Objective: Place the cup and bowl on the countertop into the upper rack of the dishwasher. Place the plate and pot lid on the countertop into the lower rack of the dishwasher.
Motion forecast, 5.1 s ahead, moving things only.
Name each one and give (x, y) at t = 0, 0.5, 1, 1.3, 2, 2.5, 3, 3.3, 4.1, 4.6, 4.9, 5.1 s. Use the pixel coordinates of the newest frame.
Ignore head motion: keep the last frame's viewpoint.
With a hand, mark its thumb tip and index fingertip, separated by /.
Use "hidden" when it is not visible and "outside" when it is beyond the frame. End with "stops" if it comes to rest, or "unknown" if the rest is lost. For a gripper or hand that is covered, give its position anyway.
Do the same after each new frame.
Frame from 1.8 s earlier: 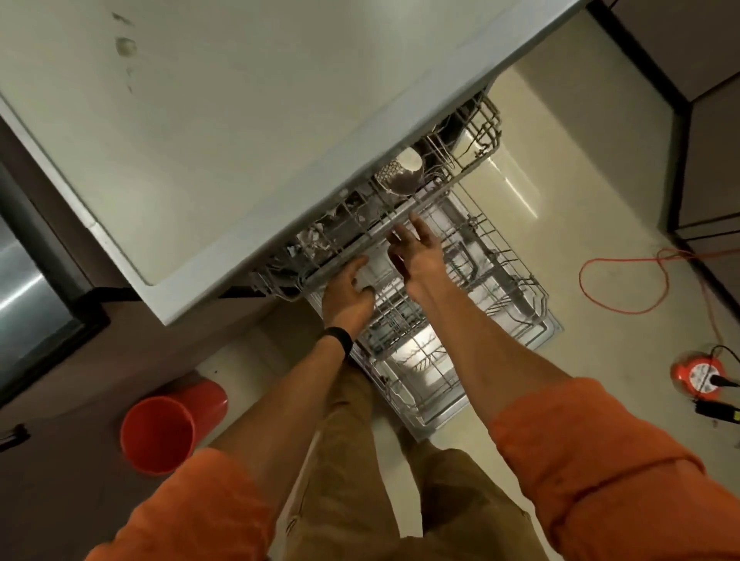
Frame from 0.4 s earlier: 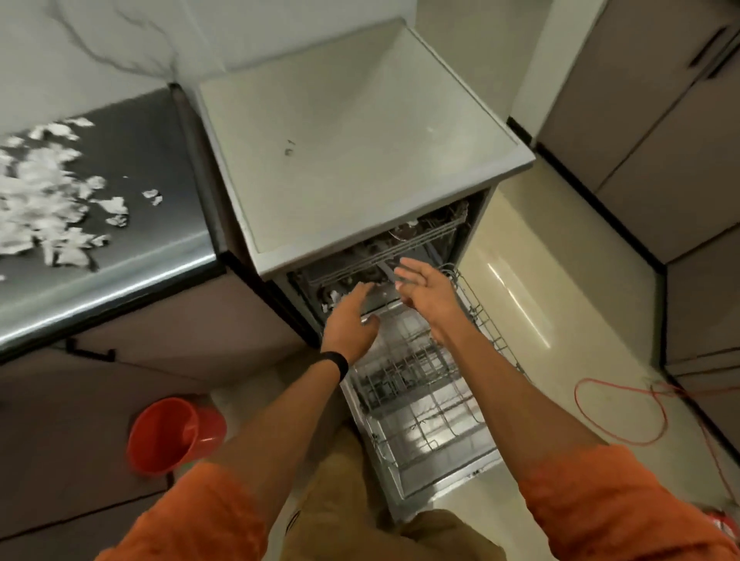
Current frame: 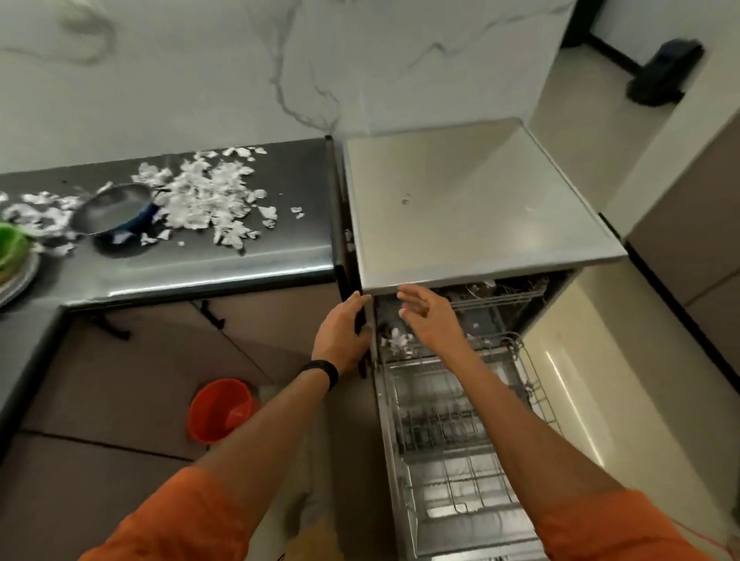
blue frying pan: (113, 212) (113, 212) (113, 212) (113, 212) (104, 200) (126, 184) (201, 178) (281, 196) (539, 350) (554, 353) (555, 347) (549, 350)
left hand: (368, 326)/(367, 295) (203, 310)/(192, 271) (109, 285)/(91, 256) (93, 248)/(75, 226) (71, 225)/(63, 204) (81, 143)/(92, 114) (160, 176)/(166, 150) (222, 176)/(242, 158) (524, 339)/(530, 280) (530, 392)/(566, 375) (543, 371)/(544, 370) (548, 364)/(550, 362)
right hand: (404, 315)/(399, 294) (227, 284)/(221, 264) (113, 255)/(118, 245) (106, 221)/(125, 217) (129, 206)/(139, 193) (136, 173)/(128, 154) (188, 183)/(204, 150) (280, 199)/(316, 163) (595, 364)/(604, 350) (605, 362)/(606, 361) (588, 352)/(571, 363) (563, 377)/(546, 384)

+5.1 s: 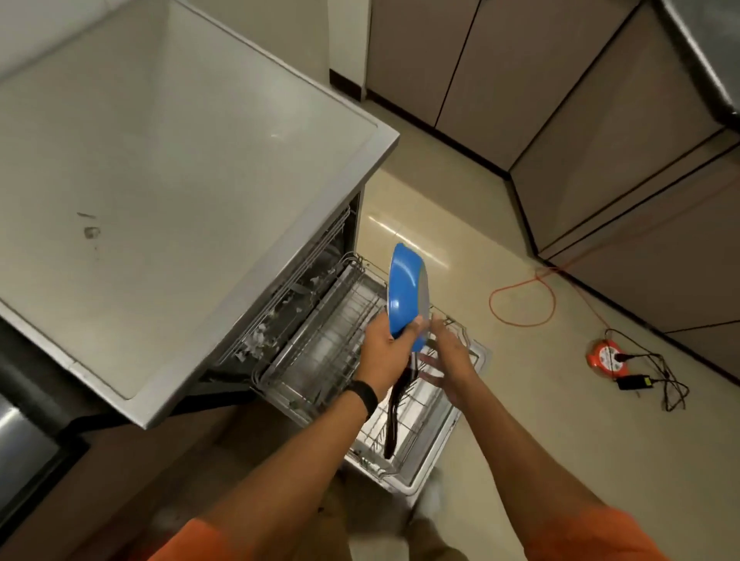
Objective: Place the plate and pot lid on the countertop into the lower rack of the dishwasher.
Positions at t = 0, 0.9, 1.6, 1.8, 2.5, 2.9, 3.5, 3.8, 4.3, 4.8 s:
blue frying pan: (407, 296) (369, 303) (345, 314) (347, 314) (348, 313) (347, 311) (350, 320) stops
left hand: (420, 321)/(419, 314) (337, 304)/(333, 283) (330, 315)/(335, 294) (335, 315)/(341, 293) (339, 325)/(344, 292) (352, 330)/(355, 298) (369, 359)/(372, 319) (370, 436)/(343, 380) outside unknown
right hand: (435, 313)/(422, 322) (373, 307)/(385, 282) (348, 321)/(356, 298) (352, 322)/(360, 298) (353, 321)/(370, 294) (356, 335)/(373, 301) (395, 337)/(401, 306) (371, 398)/(374, 344) outside unknown

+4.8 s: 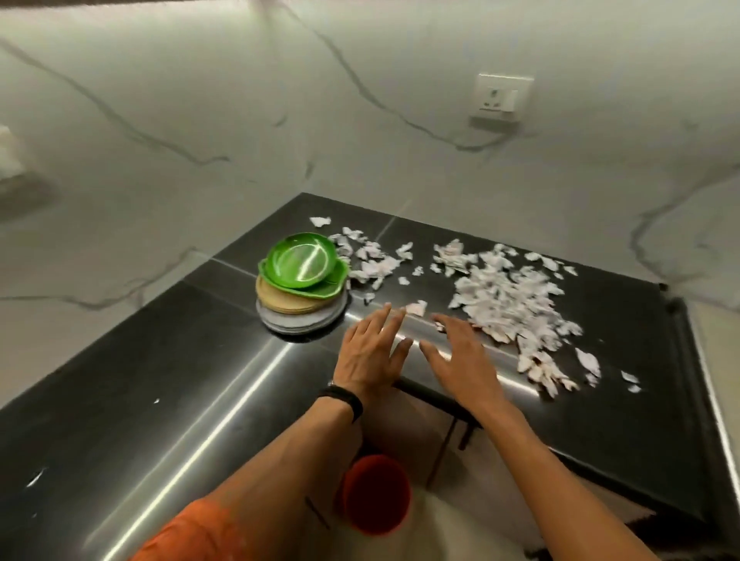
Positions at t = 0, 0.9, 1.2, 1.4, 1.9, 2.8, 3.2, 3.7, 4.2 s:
round green plate: (302, 259) (304, 253) (307, 249) (322, 240) (412, 266) outside outside outside outside
left hand: (407, 340)/(399, 307) (316, 284)/(300, 277) (312, 282)/(298, 268) (307, 283)/(296, 247) (366, 287)/(391, 268) outside outside outside outside
right hand: (422, 342)/(432, 316) (327, 277)/(322, 274) (336, 277)/(330, 270) (345, 260)/(341, 254) (445, 287)/(441, 286) outside outside outside outside

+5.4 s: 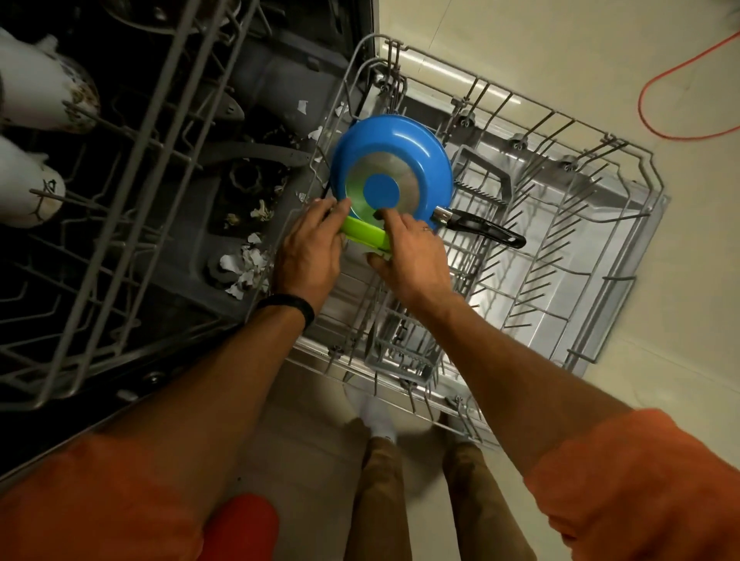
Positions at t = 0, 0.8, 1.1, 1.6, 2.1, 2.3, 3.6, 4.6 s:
left hand: (335, 239)/(344, 201) (367, 286)/(374, 203) (428, 444)/(418, 185) unknown
right hand: (367, 255)/(378, 215) (406, 321)/(417, 222) (487, 476)/(479, 227) unknown

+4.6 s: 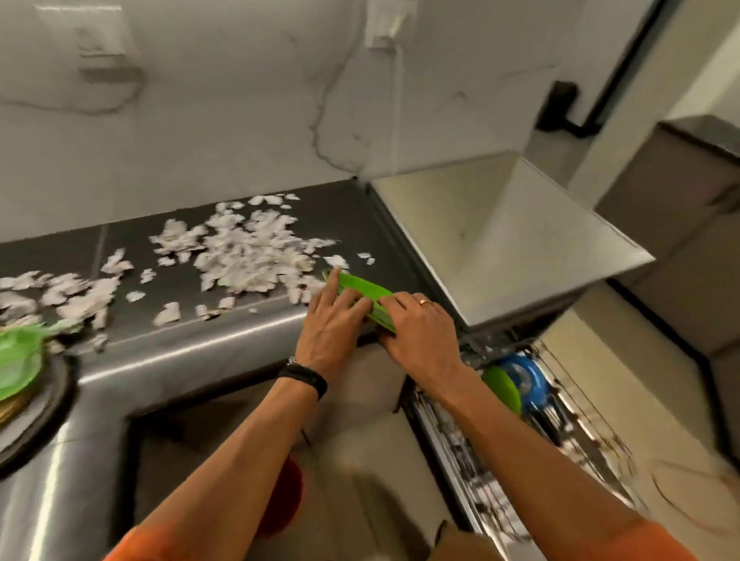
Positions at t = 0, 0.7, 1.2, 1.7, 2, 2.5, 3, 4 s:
green leaf-shaped plate: (368, 296) (552, 372) (514, 401) (494, 391) (492, 389) (494, 391) stops
left hand: (357, 319)/(363, 308) (518, 374)/(531, 371) (488, 387)/(494, 390) (473, 379)/(480, 381) (476, 376)/(483, 378) (480, 378)/(485, 380) (484, 381)/(484, 381) (476, 391)/(496, 383)
right hand: (381, 340)/(385, 311) (552, 384)/(552, 384) (516, 417)/(514, 407) (498, 406)/(497, 399) (497, 404)/(497, 397) (502, 407)/(502, 402) (506, 406)/(505, 399) (502, 429)/(512, 397)

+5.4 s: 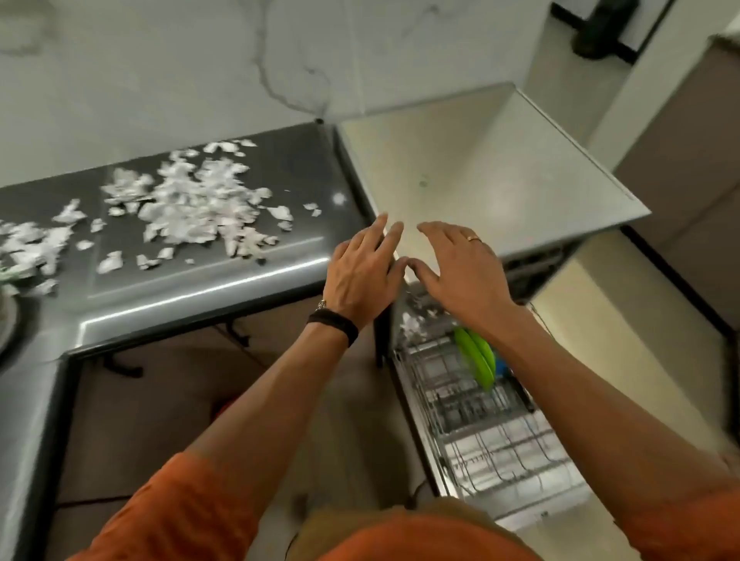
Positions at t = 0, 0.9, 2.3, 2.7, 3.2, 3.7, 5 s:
green leaf-shaped plate: hidden outside outside (122, 288) (419, 295) (492, 344) (471, 347)
left hand: (404, 257)/(396, 224) outside outside (148, 304)/(162, 300) (403, 310)/(406, 310) (458, 351)/(470, 349) (459, 342)/(459, 344)
right hand: (411, 256)/(423, 223) outside (3, 317)/outside (190, 345)/(189, 296) (415, 333)/(426, 300) (478, 369)/(478, 362) (466, 359)/(472, 353)

